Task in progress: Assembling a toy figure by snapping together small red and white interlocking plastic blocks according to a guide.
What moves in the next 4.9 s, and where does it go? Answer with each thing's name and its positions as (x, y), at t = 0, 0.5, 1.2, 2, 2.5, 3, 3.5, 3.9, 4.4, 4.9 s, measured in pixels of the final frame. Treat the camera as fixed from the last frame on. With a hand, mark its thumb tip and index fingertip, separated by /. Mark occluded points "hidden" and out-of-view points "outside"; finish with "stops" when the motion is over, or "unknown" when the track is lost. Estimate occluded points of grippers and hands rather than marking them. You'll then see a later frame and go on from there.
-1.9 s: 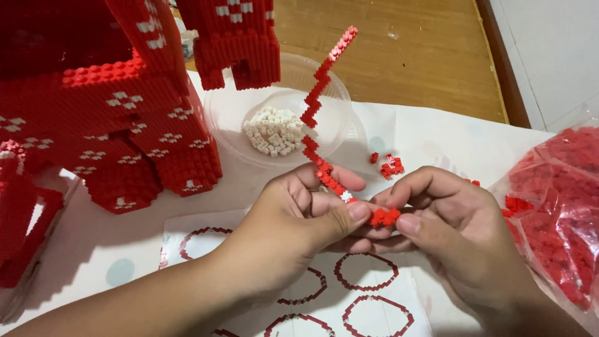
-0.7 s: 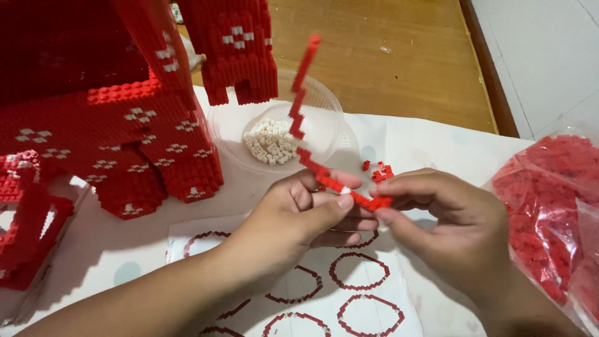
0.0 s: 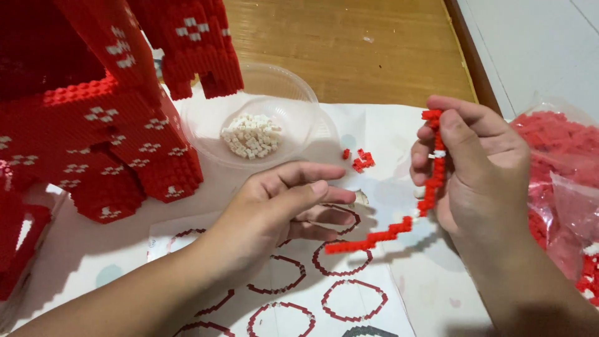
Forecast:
zigzag strip of red and white blocks: (421, 212) (387, 220) (400, 205) (297, 163) (279, 158) stops
left hand: (325, 186)/(346, 172) (343, 223)/(352, 207) (315, 178)/(350, 178) (318, 178)/(330, 165) (313, 175)/(330, 171) (313, 171)/(327, 169) (313, 174)/(326, 170) stops
right hand: (443, 113)/(431, 105) (442, 121)/(410, 117) (452, 136)/(444, 95) (370, 180)/(378, 153) (369, 189)/(367, 161) (358, 187)/(366, 164) (351, 201)/(366, 164) (361, 190)/(365, 167) (368, 188)/(365, 165) (359, 189)/(365, 166)

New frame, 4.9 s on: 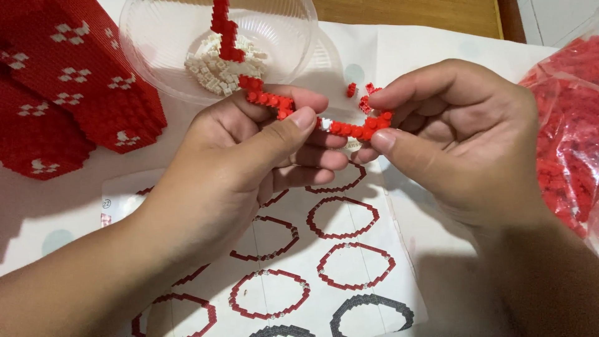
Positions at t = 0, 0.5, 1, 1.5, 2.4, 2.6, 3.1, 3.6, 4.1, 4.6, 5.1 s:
zigzag strip of red and white blocks: (253, 88) (253, 88) (259, 82) (219, 74) (189, 55) (193, 55) (226, 74) (236, 89) (222, 87) stops
small red block: hidden hidden hidden hidden (272, 120) (298, 117) (375, 108) (367, 128) (359, 114) (354, 122) (354, 123)
left hand: (308, 114)/(325, 109) (307, 116)/(322, 109) (306, 114)/(335, 93) (282, 87)/(307, 92) (240, 64)/(270, 84) (251, 72)/(276, 91) (288, 95)/(313, 113) (295, 108)/(318, 124) (286, 108)/(309, 120) (286, 105)/(312, 118) (287, 107)/(306, 118)
right hand: (369, 134)/(379, 101) (369, 135)/(378, 103) (381, 129)/(382, 104) (425, 58)/(419, 57) (311, 153)/(305, 137) (304, 152)/(293, 104) (369, 120)/(384, 99) (356, 147)/(373, 123) (356, 133)/(373, 92) (356, 135)/(367, 113) (356, 139)/(369, 116)

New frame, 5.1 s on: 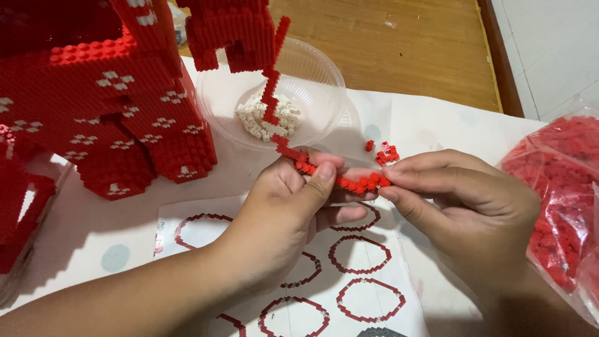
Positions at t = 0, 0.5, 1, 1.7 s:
left hand: (333, 164)/(345, 173) (335, 164)/(353, 177) (338, 179)/(330, 172) (348, 183)/(336, 186)
right hand: (382, 192)/(393, 176) (378, 188)/(388, 174) (379, 191)/(378, 179) (381, 189)/(389, 195)

